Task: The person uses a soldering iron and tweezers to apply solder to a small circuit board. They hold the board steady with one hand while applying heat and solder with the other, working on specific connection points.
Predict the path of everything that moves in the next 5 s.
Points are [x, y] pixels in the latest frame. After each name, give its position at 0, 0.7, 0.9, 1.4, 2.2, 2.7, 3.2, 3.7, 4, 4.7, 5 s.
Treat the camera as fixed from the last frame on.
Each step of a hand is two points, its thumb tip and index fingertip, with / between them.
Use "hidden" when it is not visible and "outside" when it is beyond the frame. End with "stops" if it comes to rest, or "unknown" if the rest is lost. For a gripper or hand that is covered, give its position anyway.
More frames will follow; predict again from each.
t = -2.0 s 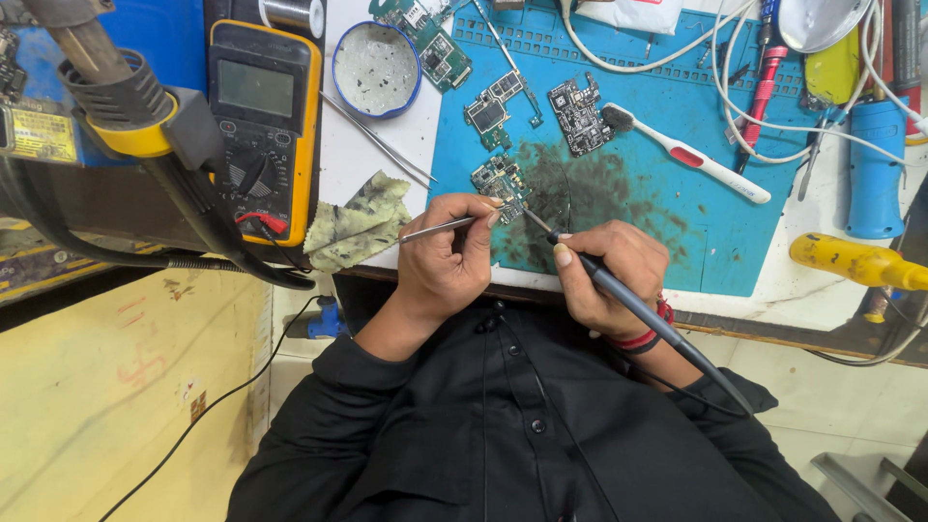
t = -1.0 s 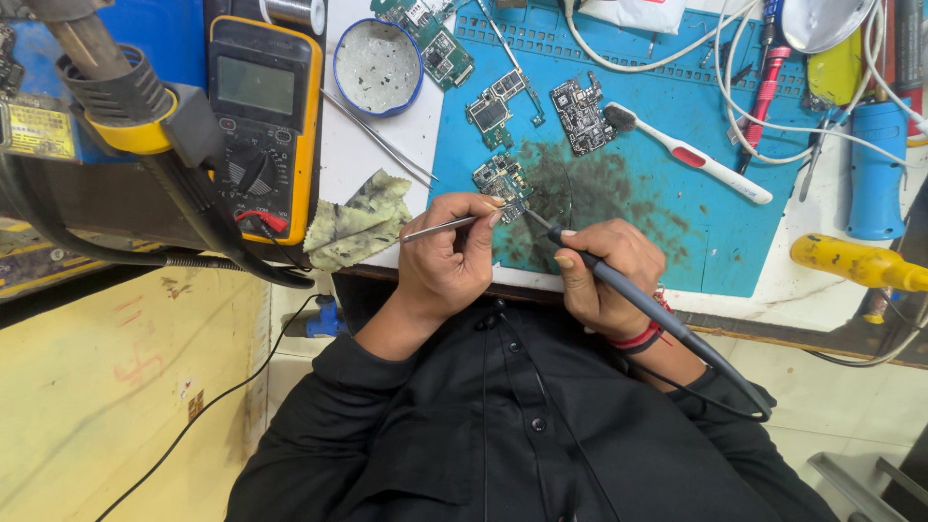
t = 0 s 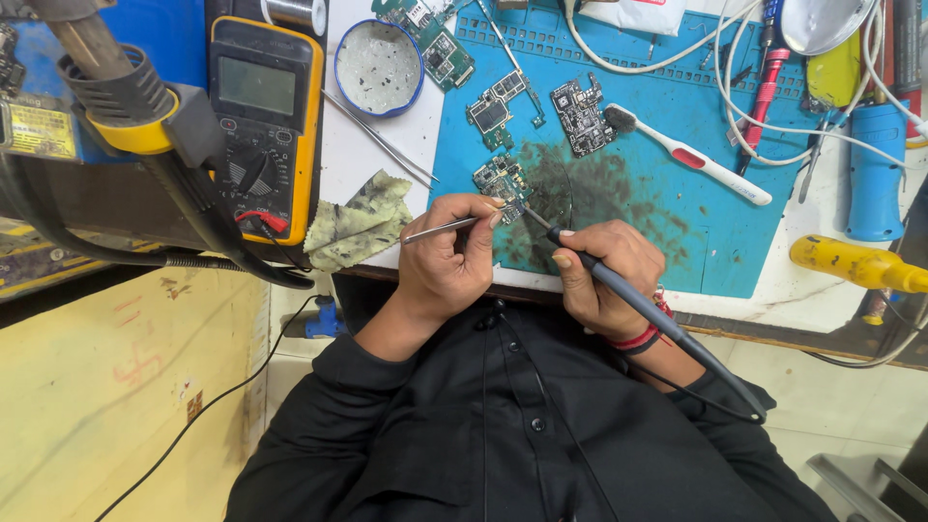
grey soldering iron: [626, 290] [623, 289] [622, 290] [621, 292] [621, 289] [624, 287] [558, 260] [607, 274] [631, 273] [637, 291] [636, 291]
metal tweezers: [448, 226] [446, 224] [446, 224] [447, 224] [450, 224] [449, 221] [436, 214] [438, 177] [436, 214] [449, 210] [448, 210]
left hand: [496, 211]/[483, 207] [494, 209]/[481, 205] [493, 209]/[480, 205] [494, 210]/[481, 204] [495, 209]/[483, 205] [493, 209]/[481, 204] [463, 212]/[447, 189] [474, 172]/[458, 154] [481, 205]/[466, 193] [490, 204]/[476, 195] [490, 204]/[476, 195]
right hand: [550, 246]/[570, 236] [549, 244]/[567, 235] [548, 244]/[567, 236] [549, 246]/[567, 237] [549, 242]/[568, 234] [556, 240]/[571, 231] [535, 234]/[540, 191] [563, 234]/[588, 199] [575, 240]/[590, 228] [561, 248]/[573, 242] [559, 248]/[572, 242]

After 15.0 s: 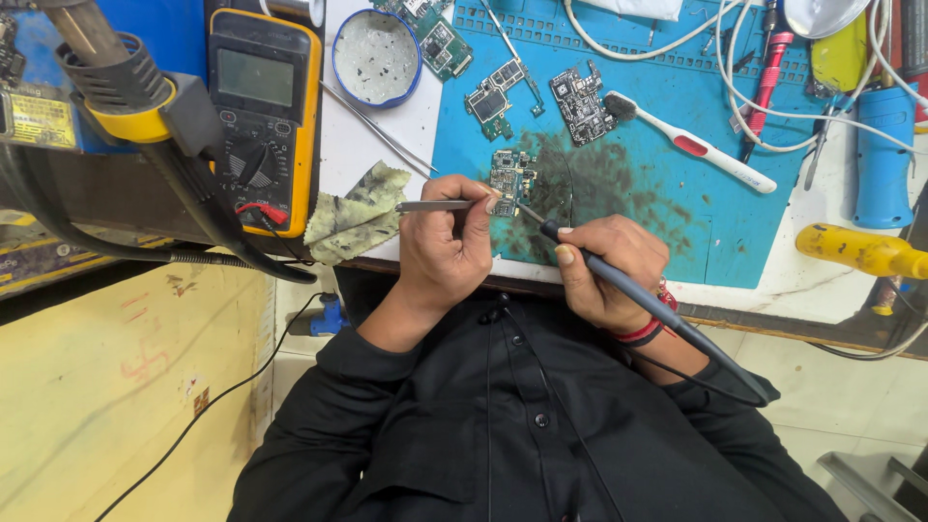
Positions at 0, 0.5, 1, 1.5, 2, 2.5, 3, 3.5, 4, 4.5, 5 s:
grey soldering iron: [631, 287] [632, 286] [633, 285] [631, 285] [632, 285] [619, 281] [606, 258] [620, 280] [612, 279] stops
metal tweezers: [448, 204] [451, 207] [451, 207] [451, 207] [452, 208] [440, 208] [466, 232] [444, 203] stops
left hand: [492, 197]/[477, 188] [495, 198]/[482, 190] [496, 198]/[483, 191] [496, 197]/[482, 190] [497, 198]/[483, 192] [488, 197]/[472, 188] [506, 233]/[495, 217] [488, 193]/[474, 184] stops
right hand: [561, 238]/[571, 235] [562, 237]/[571, 232] [563, 236]/[572, 231] [563, 236]/[571, 231] [561, 236]/[571, 230] [563, 234]/[575, 217] [566, 223]/[578, 196] [566, 234]/[572, 226] [556, 232]/[563, 221] stops

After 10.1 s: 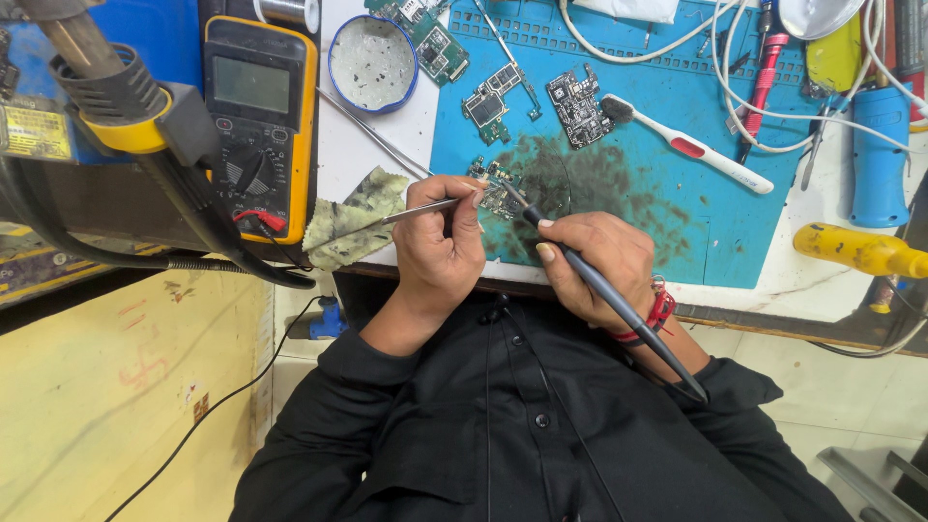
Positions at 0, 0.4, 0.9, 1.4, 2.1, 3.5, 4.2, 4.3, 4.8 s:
grey soldering iron: [597, 281] [596, 281] [595, 282] [598, 283] [606, 284] [618, 281] [608, 283] stops
right hand: [542, 242]/[549, 225] [539, 243]/[545, 225] [537, 245]/[542, 225] [544, 242]/[549, 227] [555, 239]/[559, 228] [562, 240]/[575, 226] [554, 233]/[563, 230] stops

